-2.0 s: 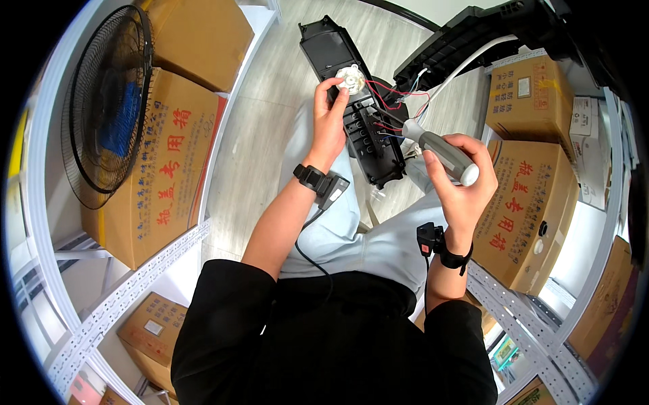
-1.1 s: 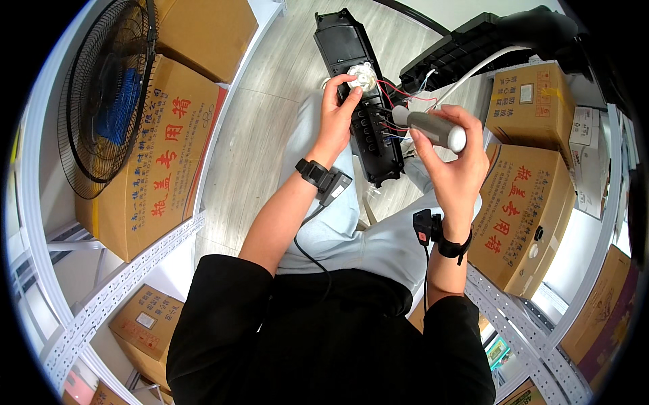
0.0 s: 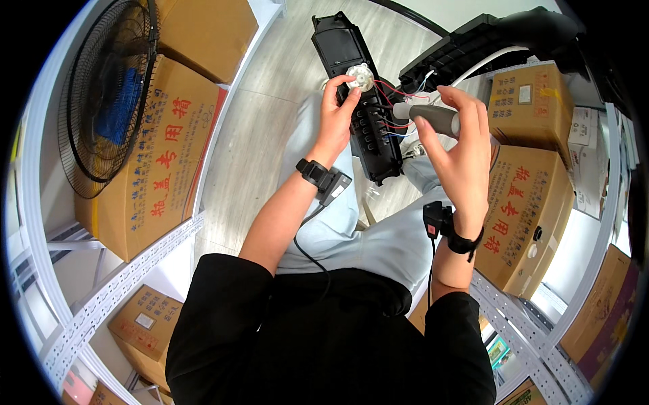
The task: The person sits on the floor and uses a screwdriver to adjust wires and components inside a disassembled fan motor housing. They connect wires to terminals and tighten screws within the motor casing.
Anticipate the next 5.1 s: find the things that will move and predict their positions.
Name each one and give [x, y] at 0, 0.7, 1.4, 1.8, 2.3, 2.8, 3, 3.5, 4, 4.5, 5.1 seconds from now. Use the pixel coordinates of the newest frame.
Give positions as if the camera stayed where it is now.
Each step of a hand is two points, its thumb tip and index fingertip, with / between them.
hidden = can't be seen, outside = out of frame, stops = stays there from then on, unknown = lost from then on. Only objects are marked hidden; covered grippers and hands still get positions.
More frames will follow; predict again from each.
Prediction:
right hand: [419, 112]/[440, 91] [425, 109]/[446, 91] [422, 122]/[438, 103] [434, 116]/[444, 98] [434, 123]/[450, 100] [432, 120]/[449, 98] [432, 126]/[451, 107] [426, 128]/[442, 103] [430, 128]/[443, 103] [427, 126]/[446, 101] [430, 129]/[448, 104]

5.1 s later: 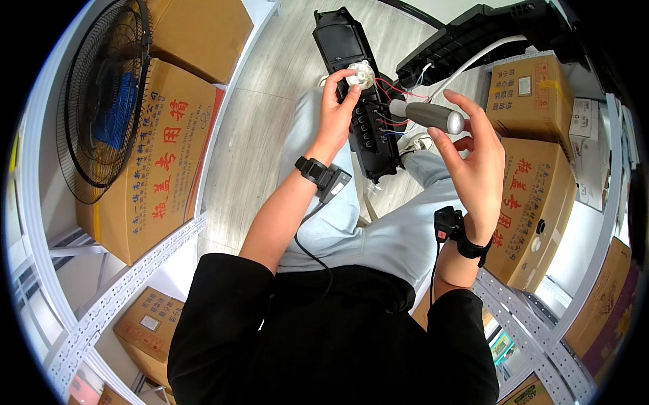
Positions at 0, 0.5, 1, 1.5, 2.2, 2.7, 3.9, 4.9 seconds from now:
gray and white screwdriver: [414, 111] [416, 109] [414, 103] [414, 95] [417, 96] [417, 95] [418, 85] [445, 118]
left hand: [361, 86]/[355, 72] [360, 86]/[355, 71] [359, 87]/[363, 75] [372, 98]/[372, 83] [378, 110]/[375, 100] [380, 110]/[379, 101] [376, 99]/[380, 95] [368, 94]/[371, 85]
right hand: [431, 123]/[449, 98] [428, 118]/[451, 98] [433, 114]/[450, 92] [431, 107]/[449, 82] [424, 104]/[442, 74] [422, 100]/[439, 70] [424, 97]/[446, 84] [470, 128]/[481, 121]

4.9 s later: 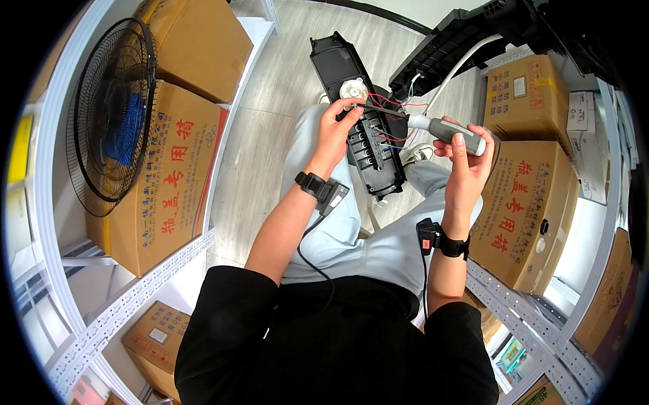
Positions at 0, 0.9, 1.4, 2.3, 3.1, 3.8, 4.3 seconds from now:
gray and white screwdriver: [433, 127] [430, 129] [417, 134] [410, 132] [436, 183] [418, 180] [421, 174]
right hand: [458, 134]/[468, 125] [449, 139]/[466, 129] [427, 149]/[449, 135] [419, 150]/[439, 131] [446, 192]/[466, 179] [416, 188]/[447, 170] [427, 186]/[451, 168]

